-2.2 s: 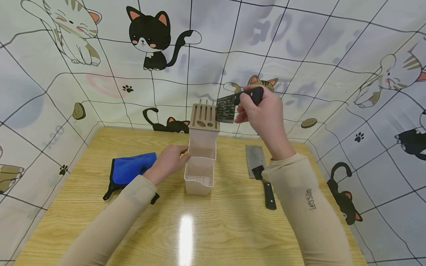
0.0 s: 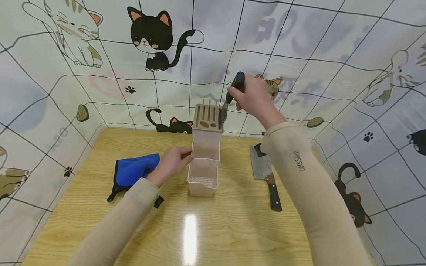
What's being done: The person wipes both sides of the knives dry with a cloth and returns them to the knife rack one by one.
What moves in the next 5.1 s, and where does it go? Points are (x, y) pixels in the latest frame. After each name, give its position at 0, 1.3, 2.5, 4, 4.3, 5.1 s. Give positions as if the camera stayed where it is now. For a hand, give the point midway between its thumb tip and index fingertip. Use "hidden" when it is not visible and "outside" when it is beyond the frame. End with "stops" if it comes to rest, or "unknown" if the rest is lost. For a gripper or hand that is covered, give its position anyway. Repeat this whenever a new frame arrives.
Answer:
right hand: (235, 91) (230, 97) (226, 103) (243, 116) (254, 127) (273, 152)

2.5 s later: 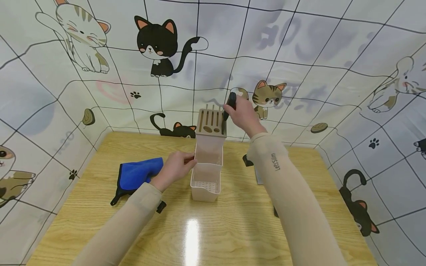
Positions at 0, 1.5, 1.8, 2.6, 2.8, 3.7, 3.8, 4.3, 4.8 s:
silver cleaver with black handle: (259, 177) (259, 177) (259, 177) (259, 177) (259, 177) (259, 177) (269, 179) (267, 178) (264, 177)
blue cloth with black trim: (136, 175) (136, 175) (136, 175) (144, 174) stops
right hand: (229, 108) (246, 121) (257, 132) (276, 157) (279, 164) (282, 192) (282, 193) (280, 198) (278, 199)

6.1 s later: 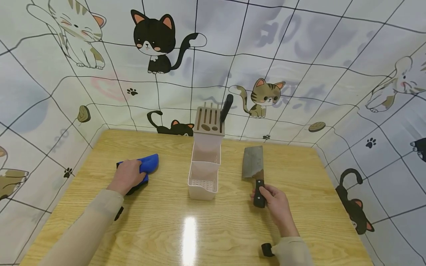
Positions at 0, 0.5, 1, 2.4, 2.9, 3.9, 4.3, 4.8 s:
silver cleaver with black handle: (255, 171) (253, 168) (251, 153) (240, 149) (235, 151) (214, 152) (212, 150) (208, 142)
blue cloth with black trim: (142, 169) (142, 169) (143, 165) (167, 148) (168, 146) (169, 136) (172, 131) (176, 124)
left hand: (145, 172) (144, 171) (144, 167) (170, 145) (169, 143) (169, 133) (172, 130) (177, 121)
right hand: (262, 186) (260, 182) (257, 173) (240, 182) (235, 185) (220, 188) (219, 184) (215, 175)

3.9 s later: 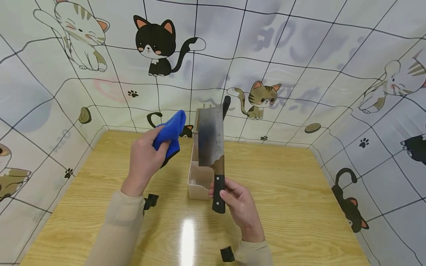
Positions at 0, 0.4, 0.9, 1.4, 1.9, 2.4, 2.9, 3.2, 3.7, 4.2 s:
silver cleaver with black handle: (213, 151) (211, 150) (207, 142) (205, 130) (202, 139) (200, 142) (200, 143) (200, 144) (198, 144) (201, 142)
blue cloth with black trim: (170, 136) (173, 131) (177, 124) (178, 113) (180, 112) (177, 115) (175, 112) (176, 115) (174, 109) (177, 122)
left hand: (170, 133) (173, 130) (177, 122) (178, 112) (183, 109) (188, 113) (187, 110) (191, 113) (189, 107) (196, 119)
right hand: (219, 187) (218, 182) (214, 174) (213, 164) (211, 173) (208, 174) stops

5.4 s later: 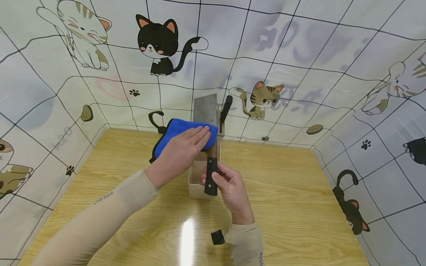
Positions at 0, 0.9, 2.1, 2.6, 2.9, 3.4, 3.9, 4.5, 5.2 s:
blue cloth with black trim: (182, 137) (175, 139) (165, 112) (170, 124) (175, 131) (181, 139) (182, 144) (186, 154) (184, 143)
left hand: (206, 139) (198, 143) (184, 111) (191, 123) (196, 131) (204, 142) (206, 147) (213, 164) (207, 147)

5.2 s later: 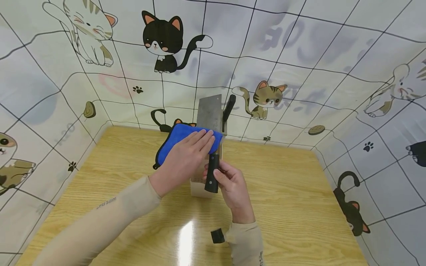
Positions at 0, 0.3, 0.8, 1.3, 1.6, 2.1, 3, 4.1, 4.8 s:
silver cleaver with black handle: (210, 133) (210, 133) (212, 134) (210, 134) (208, 135) (201, 143) (195, 145) (208, 137) (214, 136)
blue cloth with black trim: (187, 141) (187, 141) (189, 151) (189, 147) (186, 141) (178, 126) (165, 111) (171, 132) (176, 141)
left hand: (210, 145) (210, 145) (216, 161) (215, 156) (209, 143) (199, 126) (181, 109) (191, 131) (199, 142)
right hand: (214, 164) (214, 165) (217, 162) (215, 164) (212, 167) (207, 175) (205, 180) (213, 173) (218, 169)

